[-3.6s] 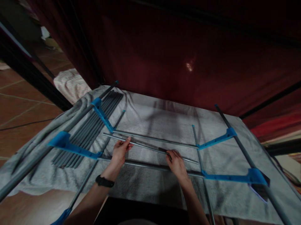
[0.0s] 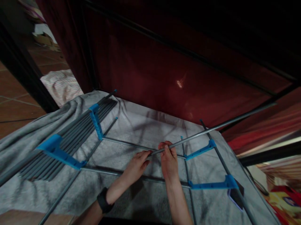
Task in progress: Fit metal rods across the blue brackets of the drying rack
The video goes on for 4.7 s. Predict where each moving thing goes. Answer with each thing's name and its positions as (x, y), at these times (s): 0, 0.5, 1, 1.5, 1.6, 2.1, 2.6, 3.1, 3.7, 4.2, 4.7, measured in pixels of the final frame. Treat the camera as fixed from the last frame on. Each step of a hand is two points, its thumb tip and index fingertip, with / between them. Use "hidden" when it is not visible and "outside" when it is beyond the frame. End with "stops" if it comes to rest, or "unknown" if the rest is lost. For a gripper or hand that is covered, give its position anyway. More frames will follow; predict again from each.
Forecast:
gray metal rod: (198, 134) (168, 147) (157, 152) (151, 157) (154, 159) stops
left hand: (147, 161)/(153, 153) (122, 152)/(132, 148) (110, 155)/(121, 147) (119, 155)/(124, 153) (122, 155)/(126, 154) (129, 157)/(131, 158) (130, 158)/(133, 157) (130, 158)/(133, 158) (129, 158)/(135, 156) (131, 158)/(136, 157) (131, 160)/(134, 161)
right hand: (167, 145)/(166, 144) (186, 145)/(185, 143) (179, 153)/(179, 153) (176, 161)/(176, 160) (177, 163)/(177, 161) unknown

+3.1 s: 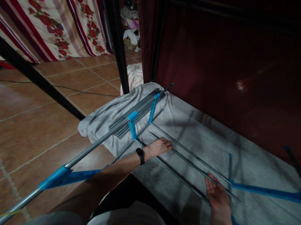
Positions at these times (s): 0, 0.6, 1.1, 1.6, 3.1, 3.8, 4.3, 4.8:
gray metal rod: (188, 162) (188, 161) (188, 161) (187, 162) (186, 161) (183, 158) (181, 154) (180, 153)
right hand: (215, 180)/(215, 181) (215, 181)/(216, 181) (215, 182)/(216, 182) (214, 181)/(215, 181) (215, 182)/(215, 182) (217, 181)/(216, 181) (218, 181)/(218, 180) (221, 182)/(223, 186)

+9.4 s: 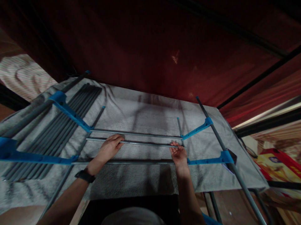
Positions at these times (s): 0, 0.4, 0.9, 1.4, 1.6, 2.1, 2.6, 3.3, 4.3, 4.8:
left hand: (122, 143)/(124, 142) (122, 143)/(124, 142) (122, 143)/(124, 143) (122, 143)/(124, 142) (122, 143)/(124, 142) (121, 143)/(124, 142) (120, 143)/(124, 142) (127, 147)/(133, 144) (134, 150)/(132, 150) (134, 150)/(133, 150)
right hand: (177, 147)/(178, 145) (177, 146)/(178, 145) (176, 145)/(178, 145) (175, 145)/(177, 145) (175, 145)/(177, 145) (175, 146)/(178, 144) (184, 143)/(181, 144) (183, 146)/(181, 146) (181, 147)/(180, 147) (178, 148)/(179, 147)

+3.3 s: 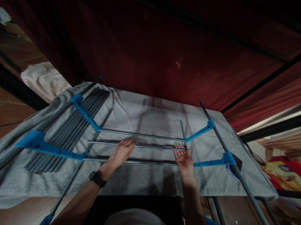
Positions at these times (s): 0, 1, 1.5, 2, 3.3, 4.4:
left hand: (132, 146)/(137, 145) (139, 150)/(137, 149) stops
right hand: (186, 148)/(184, 148) (184, 149)/(183, 149) (181, 151)/(182, 149) (180, 150)/(182, 149) (179, 153)/(183, 149) (185, 147)/(185, 151)

